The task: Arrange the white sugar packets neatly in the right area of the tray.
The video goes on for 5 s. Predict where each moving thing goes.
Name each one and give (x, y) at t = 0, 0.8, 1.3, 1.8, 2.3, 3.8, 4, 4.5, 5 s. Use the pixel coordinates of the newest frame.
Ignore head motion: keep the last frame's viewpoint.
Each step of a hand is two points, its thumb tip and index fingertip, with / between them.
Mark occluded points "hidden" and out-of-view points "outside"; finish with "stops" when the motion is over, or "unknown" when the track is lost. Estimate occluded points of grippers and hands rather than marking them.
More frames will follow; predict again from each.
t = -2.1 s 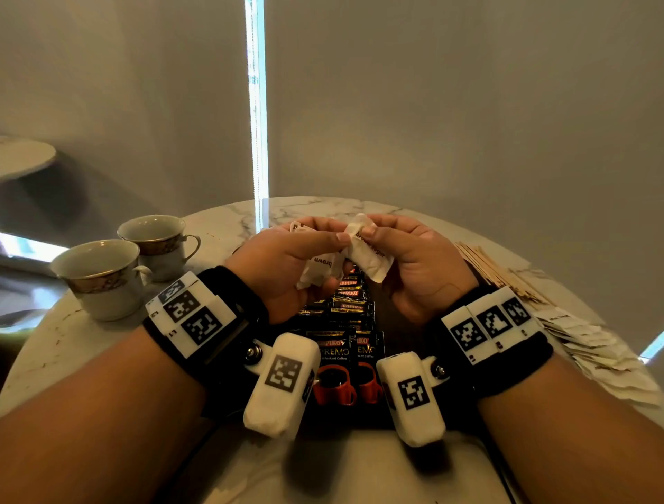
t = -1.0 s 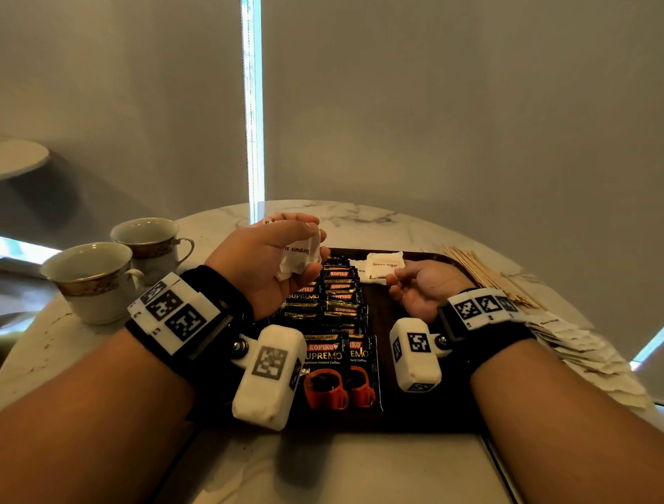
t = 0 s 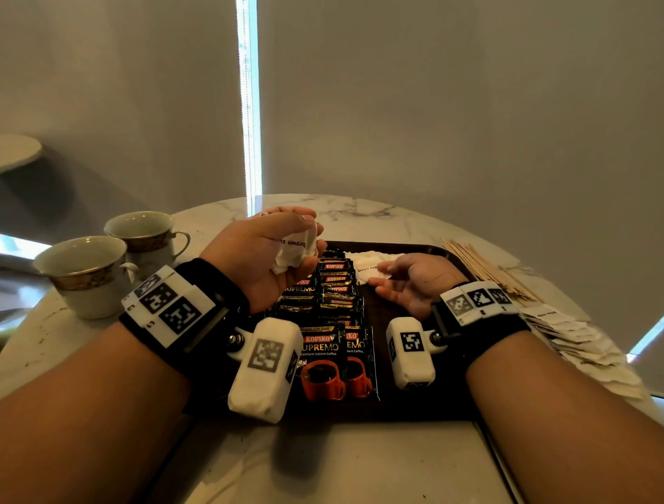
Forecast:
white sugar packet: hidden hidden (304, 238) (333, 229) (346, 232) (335, 250) (362, 227) (414, 258) (400, 268)
bunch of white sugar packets: (295, 246) (295, 248) (295, 252) (302, 255) (310, 259) (295, 259) (301, 254) (295, 250) (295, 250)
left hand: (311, 222)/(316, 216) (305, 224)/(315, 217) (296, 238)/(321, 214) (329, 234)/(321, 218) (333, 242)/(331, 226) (324, 221)/(325, 227) (322, 216)/(323, 223) (313, 213)/(314, 216) (315, 213)/(317, 216)
right hand: (388, 271)/(377, 269) (385, 269)/(377, 268) (395, 249)/(384, 248) (341, 242)/(348, 243) (359, 232)/(352, 231) (351, 228)/(343, 240) (371, 224)/(368, 225) (426, 268)/(418, 267) (424, 277)/(409, 263)

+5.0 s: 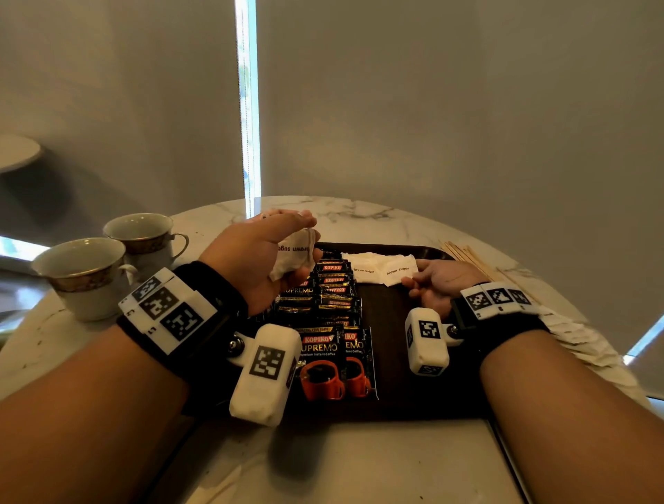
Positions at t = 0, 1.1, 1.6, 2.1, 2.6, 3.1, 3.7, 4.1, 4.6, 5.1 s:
white sugar packet: hidden hidden hidden (318, 243) (335, 235) (354, 229) (349, 253) (347, 247) (379, 232) (383, 268)
bunch of white sugar packets: (294, 253) (294, 254) (295, 254) (300, 253) (301, 259) (302, 258) (307, 268) (304, 266) (302, 261) (296, 260)
left hand: (313, 215)/(315, 218) (313, 221)/(318, 225) (310, 222)/(317, 224) (310, 241)/(330, 220) (326, 227)/(323, 224) (327, 236)/(324, 234) (342, 239)/(334, 236) (339, 221)/(338, 227) (328, 224)/(326, 226) (322, 221)/(322, 225)
right hand: (422, 279)/(407, 265) (406, 266)/(402, 268) (403, 258)/(401, 263) (411, 227)/(407, 233) (347, 240)/(347, 238) (371, 226)/(368, 227) (352, 230)/(346, 223) (354, 239)/(356, 232) (374, 233)/(367, 224) (395, 274)/(384, 268)

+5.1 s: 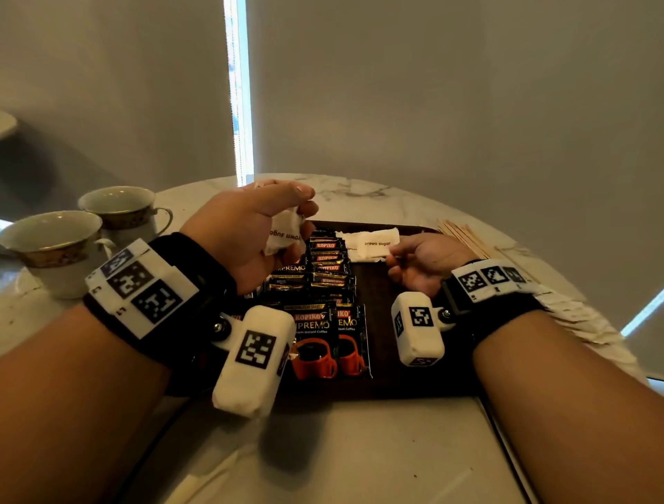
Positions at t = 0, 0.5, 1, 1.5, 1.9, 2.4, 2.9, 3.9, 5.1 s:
white sugar packet: (378, 244) (366, 252) (365, 255) stops
white sugar packet: hidden hidden hidden hidden hidden (296, 227) (325, 213) (347, 211) (332, 228)
left hand: (312, 190)/(313, 195) (312, 195)/(316, 197) (312, 197)/(316, 198) (309, 194)/(314, 197) (288, 209)/(314, 196) (291, 221)/(319, 193) (314, 205)/(323, 191) (320, 222)/(323, 211) (319, 198)/(320, 205)
right hand: (391, 251)/(379, 245) (385, 261)/(369, 249) (382, 249)/(374, 249) (384, 251)/(381, 251) (386, 236)/(380, 250) (397, 214)/(386, 233) (343, 210)/(331, 218) (363, 202)/(353, 202) (344, 207)/(341, 212)

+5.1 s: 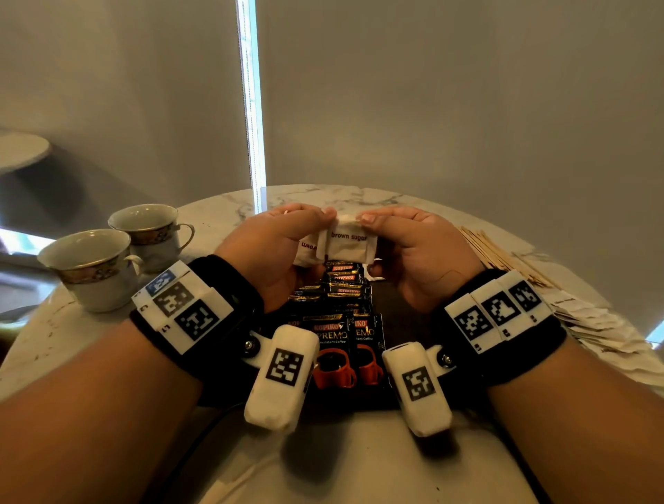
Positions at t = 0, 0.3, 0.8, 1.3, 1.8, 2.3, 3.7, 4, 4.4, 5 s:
white sugar packet: (348, 240) (350, 240) (434, 236) (415, 259) (414, 264) (410, 259) stops
white sugar packet: hidden hidden hidden hidden hidden (315, 230) (356, 243) (348, 222) (354, 237) (352, 237)
white sugar packet: hidden hidden hidden hidden hidden hidden (318, 262) (321, 256) (312, 256) (305, 257)
left hand: (334, 211)/(336, 217) (333, 212)/(329, 220) (320, 200)/(325, 210) (324, 202)/(323, 209) (313, 217)/(328, 213) (308, 231)/(329, 209) (351, 227)/(353, 223) (341, 228)/(338, 217) (341, 220)/(341, 216) (332, 207)/(335, 217)
right hand: (359, 219)/(356, 224) (363, 219)/(360, 219) (442, 244)/(434, 237) (436, 265)/(421, 255) (424, 261)/(420, 260) (426, 252)/(426, 252) (364, 224)/(359, 204) (359, 231)/(356, 221) (362, 223)/(357, 220) (362, 229)/(361, 229)

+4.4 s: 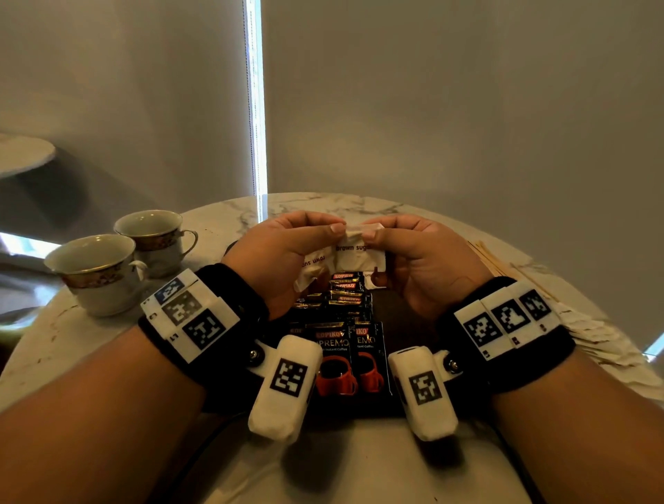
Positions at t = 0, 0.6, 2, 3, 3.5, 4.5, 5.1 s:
white sugar packet: (358, 249) (356, 249) (384, 280) (382, 282) stops
white sugar packet: (314, 265) (308, 266) (312, 241) (321, 238) (332, 235) (357, 243) (354, 265)
left hand: (344, 231)/(344, 226) (335, 218)/(338, 227) (315, 224)/(314, 206) (317, 227)/(316, 212) (323, 230)/(321, 214) (339, 251)/(341, 223) (350, 241)/(342, 239)
right hand: (364, 234)/(359, 231) (364, 240)/(363, 239) (401, 283)/(393, 274) (398, 265)/(392, 271) (421, 214)/(416, 220) (372, 243)/(379, 220) (353, 242)/(352, 242)

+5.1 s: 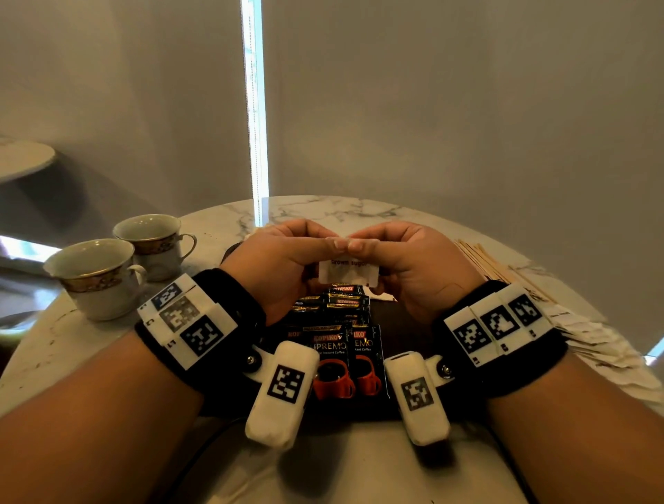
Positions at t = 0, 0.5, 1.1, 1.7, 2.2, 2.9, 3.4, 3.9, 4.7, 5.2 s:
white sugar packet: (349, 268) (354, 264) (433, 247) (411, 283) (412, 285) stops
left hand: (346, 244)/(339, 242) (345, 239)/(339, 242) (310, 213)/(312, 220) (311, 212)/(314, 220) (308, 211)/(312, 219) (309, 211)/(316, 220) (330, 211)/(333, 220) (347, 225)/(350, 235) (341, 222)/(345, 233) (338, 223)/(343, 234)
right hand: (350, 245)/(349, 245) (362, 247)/(356, 247) (443, 246)/(437, 243) (425, 283)/(413, 273) (420, 271)/(424, 280) (420, 255)/(416, 265) (516, 251)/(517, 255) (551, 343)/(565, 318) (576, 384)/(552, 325) (586, 407)/(543, 321)

